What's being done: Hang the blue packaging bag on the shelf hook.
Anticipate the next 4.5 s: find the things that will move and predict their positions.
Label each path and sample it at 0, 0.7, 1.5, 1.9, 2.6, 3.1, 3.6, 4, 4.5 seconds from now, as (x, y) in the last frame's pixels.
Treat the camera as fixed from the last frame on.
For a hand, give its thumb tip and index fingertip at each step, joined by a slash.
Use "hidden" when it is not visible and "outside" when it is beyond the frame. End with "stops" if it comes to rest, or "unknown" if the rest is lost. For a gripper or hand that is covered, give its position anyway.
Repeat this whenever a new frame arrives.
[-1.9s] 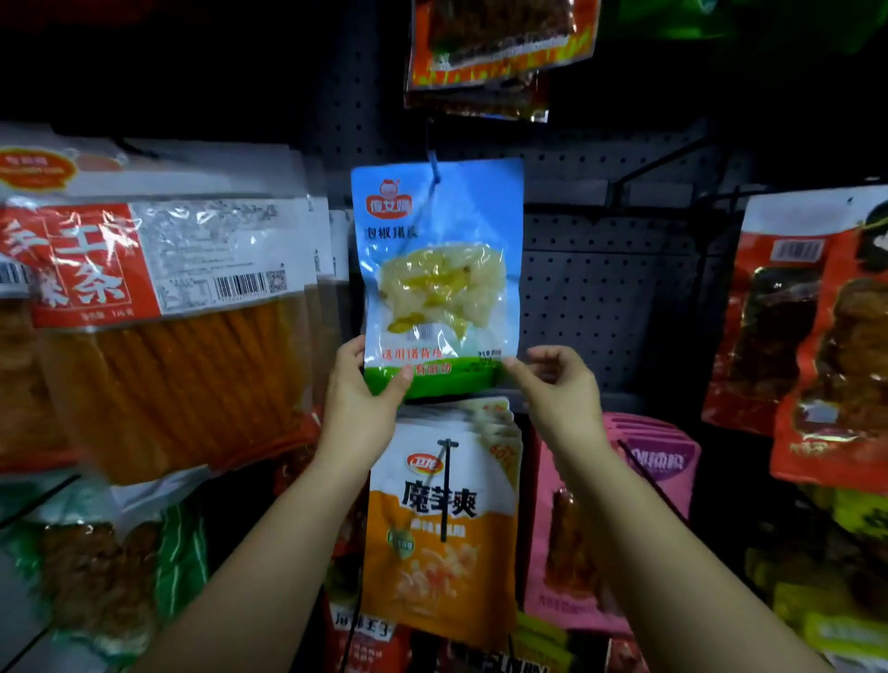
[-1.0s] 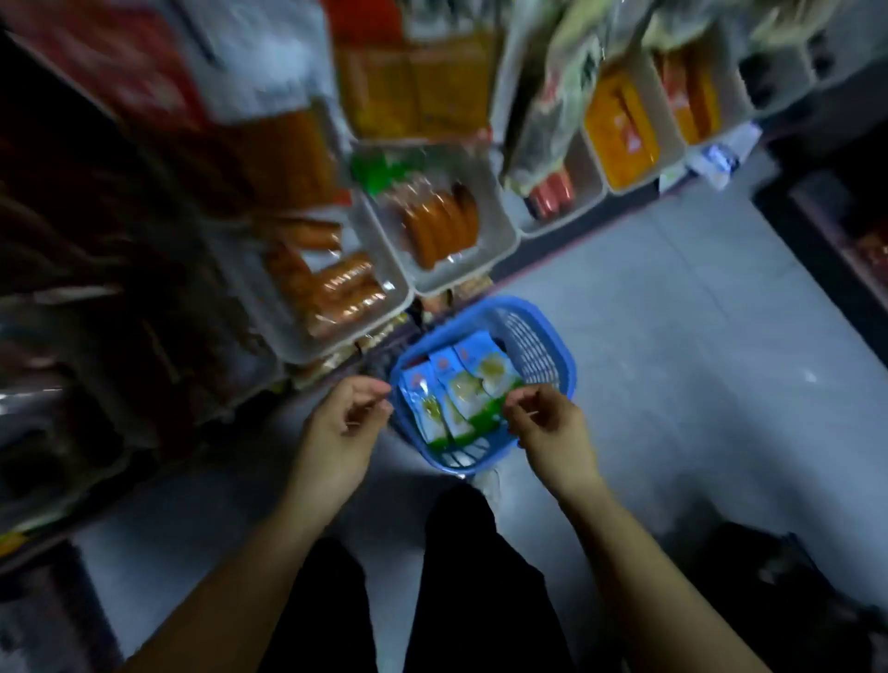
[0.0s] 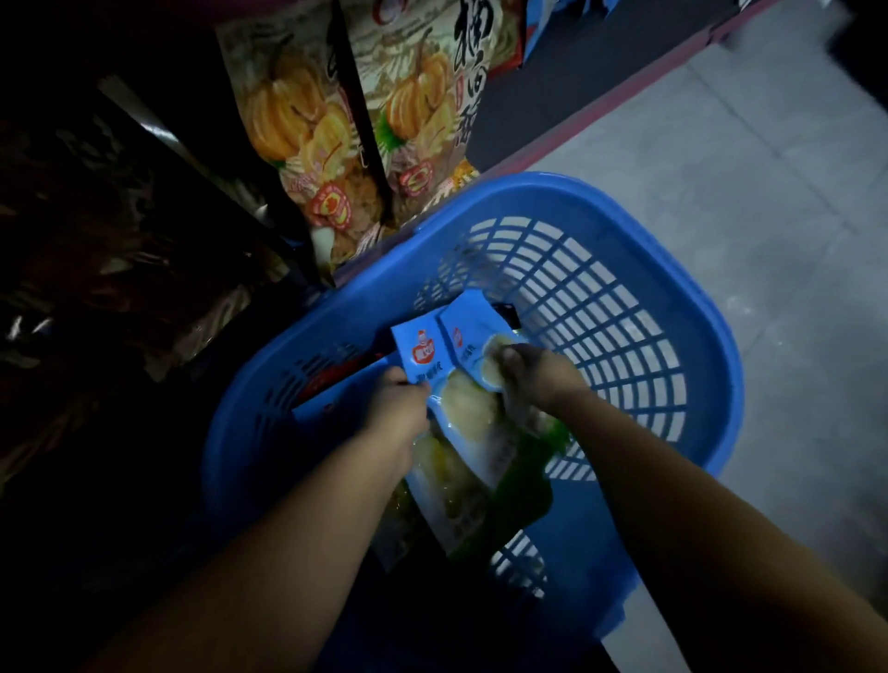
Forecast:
blue snack bag: (462, 409) (400, 422) hidden hidden hidden hidden hidden hidden hidden
left hand: (424, 385)/(430, 381) (386, 358)/(392, 369) unknown
right hand: (502, 354)/(505, 355) (506, 376)/(495, 358) unknown

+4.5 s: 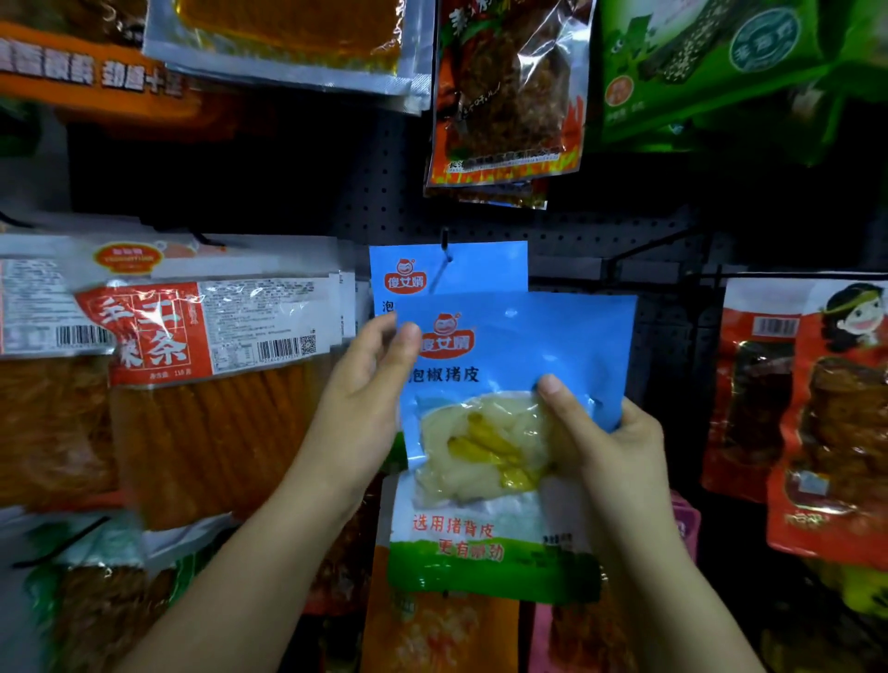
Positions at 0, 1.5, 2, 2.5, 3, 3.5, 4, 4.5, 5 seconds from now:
blue snack bag: (505, 444) (439, 360) (446, 354) (447, 345) (450, 360) hidden hidden hidden hidden
left hand: (419, 331)/(435, 311) (403, 273)/(395, 268) (415, 323)/(380, 290) (427, 360)/(394, 325) (408, 455)/(368, 417) outside outside outside outside
right hand: (540, 384)/(533, 401) (502, 287)/(518, 338) (499, 336)/(535, 318) (488, 367)/(499, 345) (498, 434)/(521, 411) outside outside outside outside

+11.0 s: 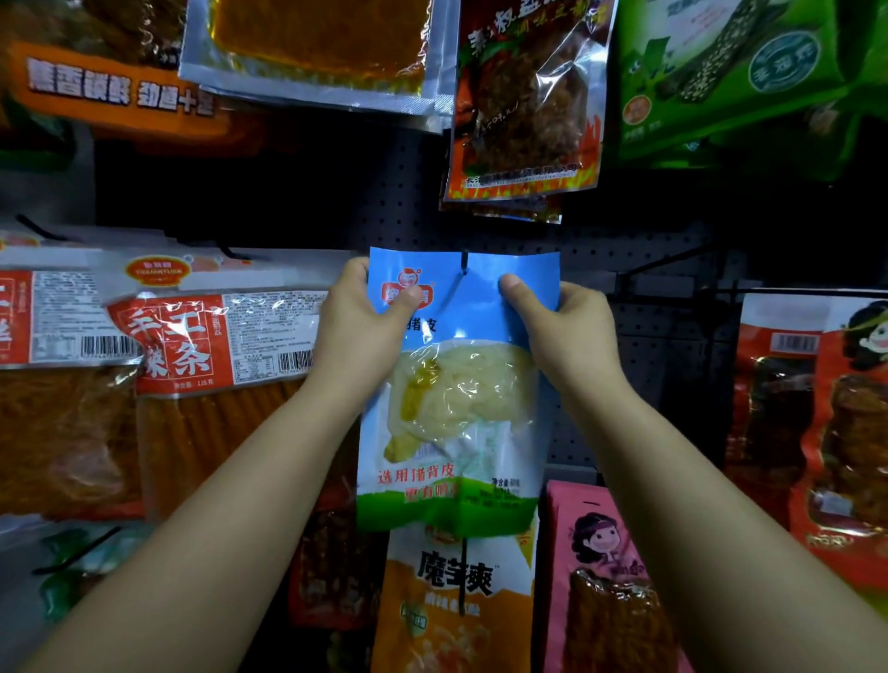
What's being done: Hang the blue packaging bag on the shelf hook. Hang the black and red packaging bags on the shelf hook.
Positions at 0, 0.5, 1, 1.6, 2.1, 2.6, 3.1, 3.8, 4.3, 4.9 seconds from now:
blue snack bag: (455, 391) (463, 375) (465, 370) (458, 392) stops
left hand: (418, 281)/(400, 270) (425, 319)/(417, 270) (447, 412)/(396, 337) (445, 457)/(434, 399) outside outside outside outside outside outside
right hand: (505, 274)/(502, 300) (526, 300)/(545, 341) (497, 396)/(531, 353) (532, 461)/(566, 416) outside outside outside outside outside outside

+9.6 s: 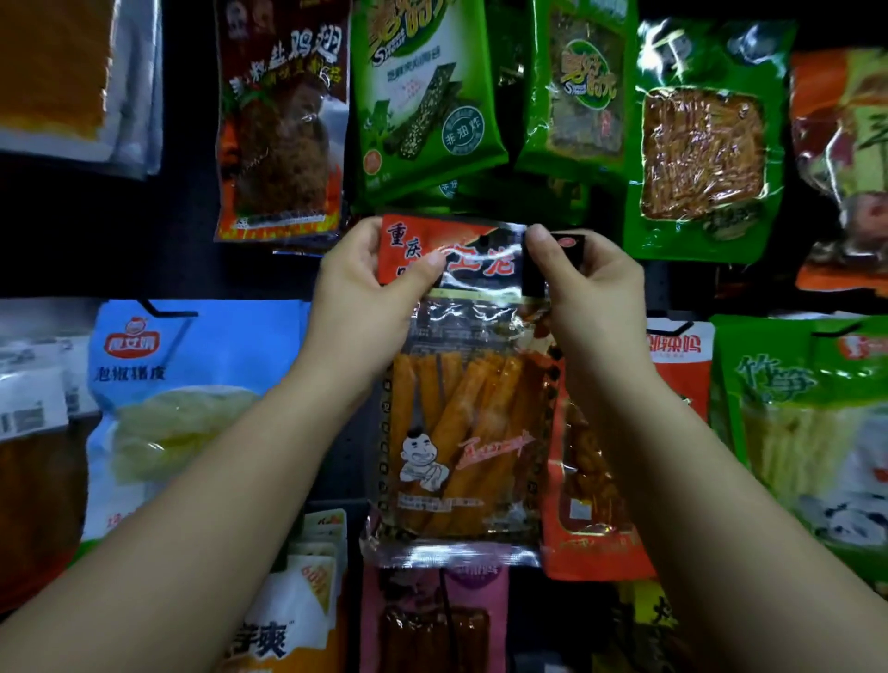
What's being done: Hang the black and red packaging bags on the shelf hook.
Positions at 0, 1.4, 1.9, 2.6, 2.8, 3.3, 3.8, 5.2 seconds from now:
black and red snack bag: (465, 395) (437, 396) (431, 389) (434, 389) (434, 389) hidden hidden hidden
left hand: (439, 247)/(436, 224) (406, 321)/(395, 319) (397, 329)/(390, 332) (397, 476)/(380, 451) (435, 605)/(434, 589) outside outside outside
right hand: (532, 225)/(522, 248) (492, 333)/(476, 369) (481, 340)/(467, 371) (472, 493)/(474, 481) (543, 638)/(533, 638) outside outside outside

